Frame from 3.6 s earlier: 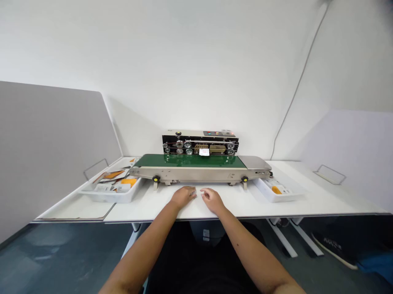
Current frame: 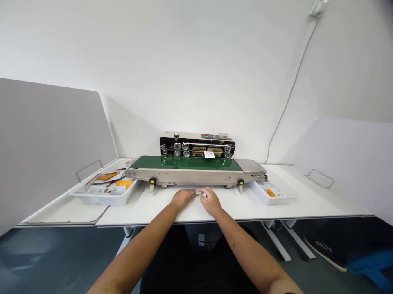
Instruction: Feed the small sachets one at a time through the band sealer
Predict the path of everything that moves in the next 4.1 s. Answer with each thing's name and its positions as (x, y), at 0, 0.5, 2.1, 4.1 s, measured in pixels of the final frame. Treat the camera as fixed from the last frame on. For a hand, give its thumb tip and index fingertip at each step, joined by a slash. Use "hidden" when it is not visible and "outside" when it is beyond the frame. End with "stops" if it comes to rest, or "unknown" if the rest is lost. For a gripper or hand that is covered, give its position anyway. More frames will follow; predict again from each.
small white sachet: (198, 193) (198, 191) (225, 156) (172, 152)
right hand: (202, 194)/(198, 189) (203, 193)/(204, 184) (227, 157)/(229, 156) (200, 195)/(202, 188)

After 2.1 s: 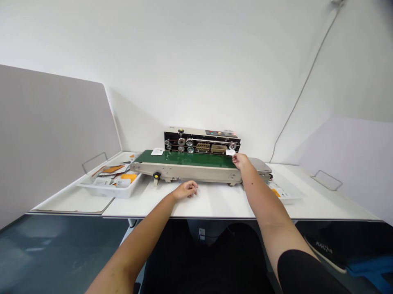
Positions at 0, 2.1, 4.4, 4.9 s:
small white sachet: (230, 153) (176, 147) hidden hidden
left hand: (198, 189)/(196, 188) (202, 183)/(198, 180) (202, 190)/(202, 182) (202, 193)/(202, 184)
right hand: (231, 154)/(234, 153) (203, 191)/(205, 184) unknown

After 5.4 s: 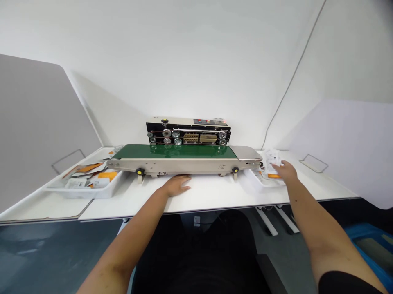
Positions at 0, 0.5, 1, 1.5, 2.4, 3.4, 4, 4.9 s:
bunch of white and orange sachets: (273, 164) (242, 149) (184, 194) (185, 195) (180, 196) (182, 210) stops
small white sachet with red print: hidden hidden hidden hidden hidden (197, 182) (189, 184) (185, 194)
left hand: (190, 188)/(191, 178) (190, 182)/(192, 177) (186, 200)/(191, 185) (185, 193)/(187, 181) (188, 193)/(191, 180) (187, 193)/(189, 180) (184, 187)/(184, 187) (184, 189)/(182, 185)
right hand: (272, 164)/(280, 162) (245, 153)/(248, 146) (194, 193)/(190, 187) (197, 190)/(191, 184) (197, 190)/(190, 189) (208, 181)/(204, 181) (194, 186)/(192, 185) (190, 188)/(186, 188)

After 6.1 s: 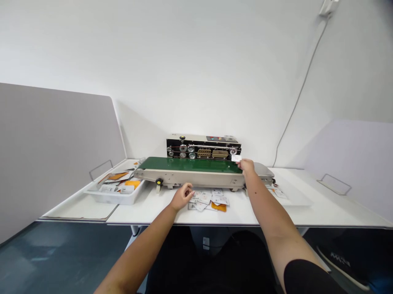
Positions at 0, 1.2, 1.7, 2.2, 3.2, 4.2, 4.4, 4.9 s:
small white sachet with red print: (236, 158) (201, 158) (201, 158) (201, 158) (201, 158) hidden hidden hidden
small white sachet: hidden (203, 202) (202, 194) (198, 200) (202, 190) (229, 158) (216, 158) (216, 158)
left hand: (194, 192)/(192, 188) (199, 199)/(199, 195) (197, 195)/(198, 194) (197, 196)/(196, 192) (198, 198)/(194, 195) (197, 195)/(194, 196) (197, 197)/(197, 195) (197, 202)/(198, 193)
right hand: (238, 161)/(239, 160) (206, 208)/(201, 200) (206, 193)/(202, 190) (202, 196)/(198, 192) (202, 190)/(202, 190) (235, 158)/(235, 158) (219, 183)/(217, 179) (201, 209)/(200, 198)

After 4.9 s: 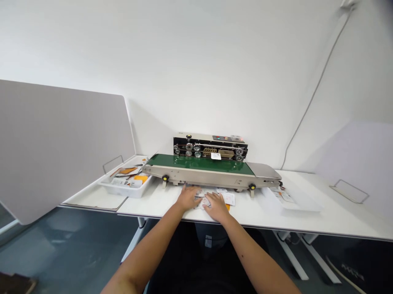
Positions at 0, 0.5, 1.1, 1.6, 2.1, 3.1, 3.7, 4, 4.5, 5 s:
small white sachet: (201, 198) (210, 193) (213, 200) (223, 188) (252, 160) (201, 156) stops
left hand: (201, 200)/(202, 191) (202, 192)/(202, 191) (203, 196)/(203, 191) (203, 193)/(202, 188) (202, 193)/(203, 190) (201, 199)/(202, 192) stops
right hand: (204, 206)/(204, 196) (210, 199)/(210, 189) (213, 197)/(211, 193) (223, 187)/(220, 183) (246, 158)/(249, 156) (201, 205)/(201, 198) (214, 194)/(211, 191) (211, 194)/(210, 192) (212, 194)/(210, 192) (207, 198)/(204, 199)

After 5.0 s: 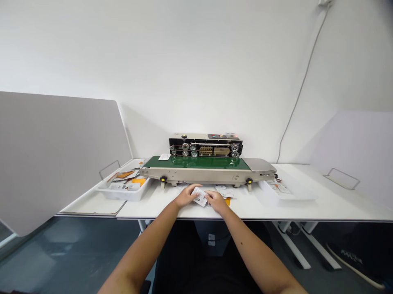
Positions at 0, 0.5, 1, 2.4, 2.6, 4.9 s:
small white sachet: (200, 197) (201, 196) (201, 196) (241, 155) (236, 154) (178, 153)
left hand: (200, 194)/(201, 187) (200, 192)/(197, 188) (200, 193)/(196, 188) (200, 194)/(199, 191) (201, 194)/(200, 191) (140, 171)/(137, 168)
right hand: (205, 195)/(202, 196) (209, 192)/(209, 192) (208, 192)/(209, 192) (242, 149)/(243, 150) (238, 153)/(240, 154) (215, 198)/(216, 189)

